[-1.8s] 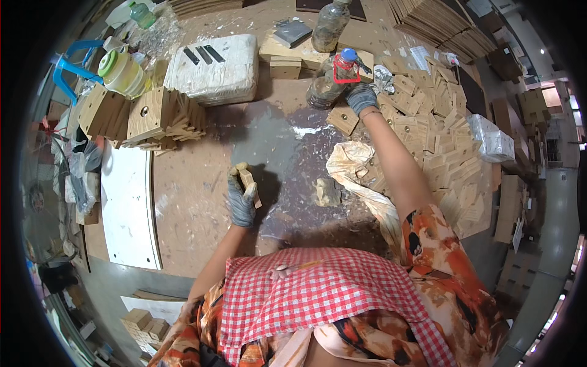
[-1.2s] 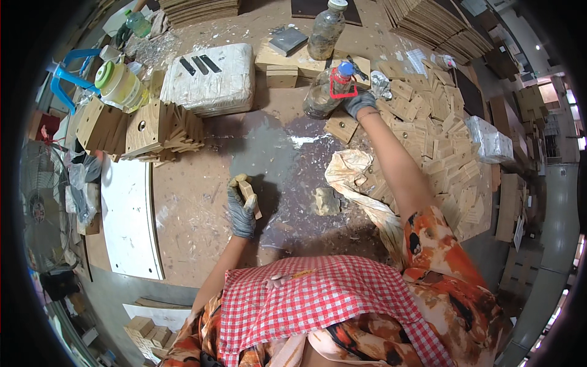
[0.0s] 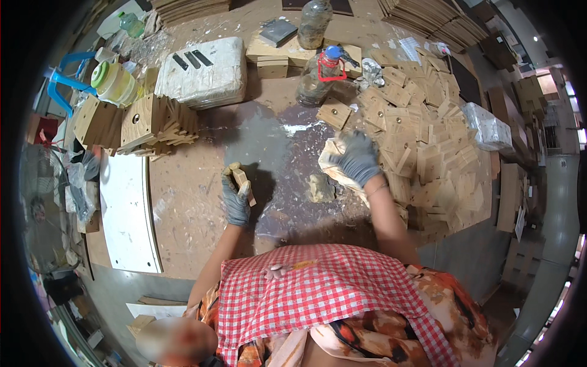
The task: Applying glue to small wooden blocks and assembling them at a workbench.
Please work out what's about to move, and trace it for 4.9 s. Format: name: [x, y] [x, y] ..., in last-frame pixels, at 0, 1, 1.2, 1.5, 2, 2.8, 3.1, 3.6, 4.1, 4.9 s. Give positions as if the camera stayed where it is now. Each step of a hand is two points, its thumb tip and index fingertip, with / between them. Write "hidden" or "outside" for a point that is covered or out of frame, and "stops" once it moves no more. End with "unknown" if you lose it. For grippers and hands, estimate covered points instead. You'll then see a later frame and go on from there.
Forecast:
square wooden block with holes: [244, 186] [290, 238] [293, 255] [313, 256] [330, 248] [321, 204] [328, 202] [330, 213] [338, 220] [322, 216]
large stained white rag: [339, 167] [342, 261] [332, 267] [359, 271] [369, 266] [363, 219] [370, 215] [363, 230] [367, 229] [362, 230]
left hand: [247, 182]/[237, 167] [312, 251]/[282, 221] [312, 262]/[285, 243] [333, 258]/[308, 243] [350, 265]/[328, 218] [343, 221]/[318, 180] [346, 217]/[320, 182] [347, 234]/[326, 184] [352, 241]/[334, 191] [339, 234]/[319, 193]
right hand: [331, 155]/[343, 135] [339, 246]/[341, 228] [322, 251]/[328, 241] [361, 253]/[353, 229] [359, 255]/[354, 224] [359, 210]/[356, 181] [369, 201]/[366, 191] [365, 215]/[353, 200] [370, 210]/[356, 194] [359, 213]/[344, 196]

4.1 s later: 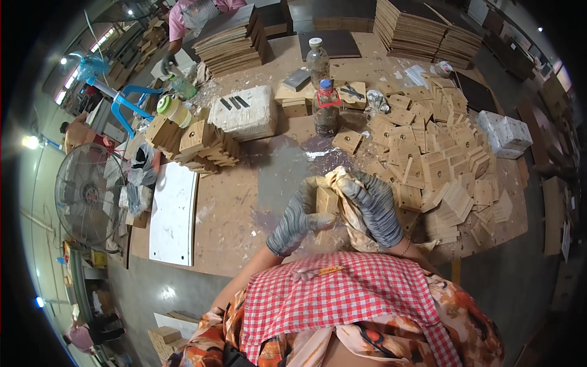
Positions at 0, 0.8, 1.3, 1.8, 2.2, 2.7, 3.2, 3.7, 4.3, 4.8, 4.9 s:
square wooden block with holes: [327, 201] [314, 198] [314, 192] [328, 201] [327, 203] [319, 199] [308, 204] [317, 188] [319, 190] [328, 193] [330, 192]
large stained white rag: [350, 207] [347, 211] [348, 210] [361, 196] [361, 206] [369, 203] [364, 207] [353, 207] [352, 208] [365, 216] [367, 215]
left hand: [336, 217]/[326, 181] [333, 219]/[309, 177] [341, 221]/[306, 157] [329, 214]/[325, 205] [330, 209]/[325, 204] [317, 200]/[320, 199] [297, 195]/[312, 196] [304, 187]/[322, 194] [302, 189]/[322, 198] [330, 221]/[323, 194] [330, 226]/[322, 194]
right hand: [346, 186]/[340, 180] [339, 190]/[333, 184] [337, 202]/[340, 192] [347, 188]/[348, 174] [346, 195]/[348, 188] [363, 185]/[360, 181] [358, 181]/[353, 177] [346, 193]/[346, 188] [345, 195]/[346, 191] [357, 196]/[348, 198] [360, 193]/[350, 194]

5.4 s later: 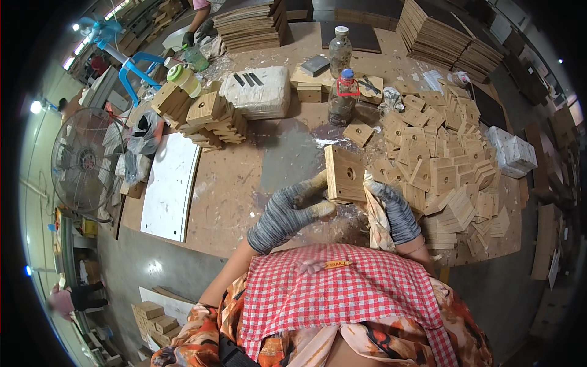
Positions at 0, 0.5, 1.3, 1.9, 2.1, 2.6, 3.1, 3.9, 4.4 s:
square wooden block with holes: [346, 174] [345, 174] [342, 169] [323, 180] [317, 165] [327, 175] [333, 183] [334, 187] [337, 188]
large stained white rag: [377, 213] [374, 213] [371, 211] [365, 206] [364, 189] [368, 182] [367, 192] [396, 181] [364, 184]
left hand: [330, 209]/[328, 175] [326, 198]/[330, 178] [322, 184]/[332, 183] [320, 184]/[318, 182] [315, 171]/[318, 165] [326, 179]/[328, 172] [334, 187]/[331, 180] [329, 197]/[324, 180] [335, 200]/[328, 177]
right hand: [380, 187]/[365, 182] [376, 188]/[361, 184] [373, 197]/[362, 182] [355, 191]/[355, 181] [364, 186]/[362, 166] [368, 166]/[371, 155] [359, 188]/[359, 174] [392, 174]/[395, 157] [364, 184]/[370, 168]

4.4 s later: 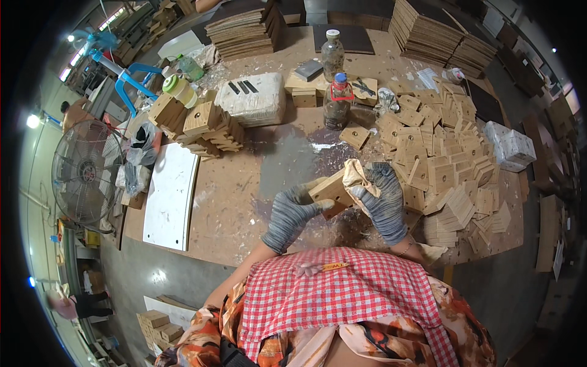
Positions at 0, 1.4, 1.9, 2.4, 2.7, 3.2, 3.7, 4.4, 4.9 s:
square wooden block with holes: [333, 193] [276, 157] [199, 112] [195, 117] stops
large stained white rag: [360, 187] [360, 194] [361, 198] [348, 206] [332, 211] [336, 224] [325, 233] [305, 232] [266, 151]
left hand: [331, 204]/[324, 182] [263, 164]/[267, 161] [196, 126]/[191, 111] [198, 142]/[198, 126] [332, 251]/[339, 229] [312, 221]/[329, 216] [299, 216]/[306, 211] [310, 239]/[314, 216] [261, 151]/[265, 140]
right hand: [360, 187]/[366, 171] [359, 193]/[366, 186] [360, 203]/[365, 193] [347, 207]/[352, 197] [329, 217]/[335, 196] [351, 236]/[358, 220] [352, 243]/[362, 221] [314, 231]/[314, 219] [333, 230]/[339, 219]

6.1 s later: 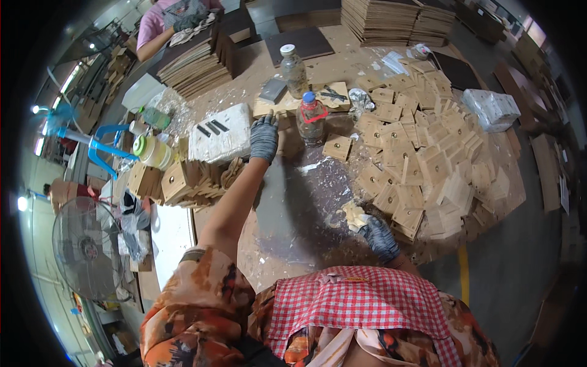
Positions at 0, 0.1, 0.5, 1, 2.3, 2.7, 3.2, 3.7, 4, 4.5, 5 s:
small yellowish cloth scrap: [354, 216] [355, 213] [350, 211] [339, 224] [323, 226] [335, 214] [325, 237] [315, 240] [313, 241] [341, 211] [330, 217]
square wooden block with holes: hidden hidden [273, 126] [309, 225] [314, 243] [309, 248] [291, 236] [299, 213] [297, 213] [310, 224] [306, 219]
left hand: [273, 131]/[275, 118] [274, 131]/[276, 121] [273, 134]/[270, 132] [310, 238]/[314, 222] [323, 250]/[317, 233] [311, 253]/[312, 231] [290, 232]/[297, 209] [283, 207]/[295, 196] [281, 211]/[293, 198] [298, 229]/[309, 217] [305, 217]/[310, 211]
right hand: [363, 220]/[357, 212] [364, 217]/[355, 213] [364, 212]/[345, 207] [356, 215]/[333, 218] [336, 227]/[332, 206] [352, 214]/[350, 192] [341, 240]/[335, 220] [326, 245]/[323, 225] [325, 249]/[319, 233] [351, 219]/[352, 197] [340, 224]/[338, 206]

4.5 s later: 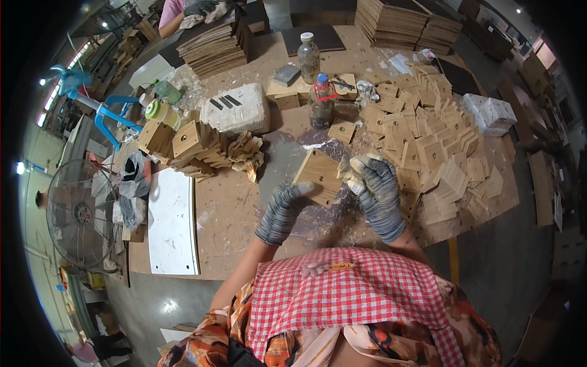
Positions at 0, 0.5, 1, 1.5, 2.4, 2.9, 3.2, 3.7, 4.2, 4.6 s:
small yellowish cloth scrap: [348, 169] [338, 174] [345, 170] [351, 176] [346, 163] [348, 192] [327, 169] [344, 151] [348, 165] [351, 193]
square wooden block with holes: [319, 177] [314, 178] [312, 176] [321, 183] [328, 185] [307, 163] [310, 168] [322, 176] [327, 189] [307, 210]
left hand: [305, 188]/[314, 182] [310, 182]/[315, 179] [308, 177]/[312, 181] [301, 174]/[326, 171] [324, 194]/[322, 182] [302, 172]/[300, 156] [322, 177]/[314, 162] [321, 186]/[313, 169] [326, 198]/[317, 180] [303, 211]/[304, 199]
right hand: [355, 183]/[357, 162] [344, 188]/[344, 170] [352, 182]/[352, 167] [363, 181]/[359, 168] [362, 175]/[361, 157] [355, 200]/[354, 186] [335, 182]/[333, 163] [352, 163]/[351, 146] [356, 176]/[357, 159] [359, 195]/[356, 186]

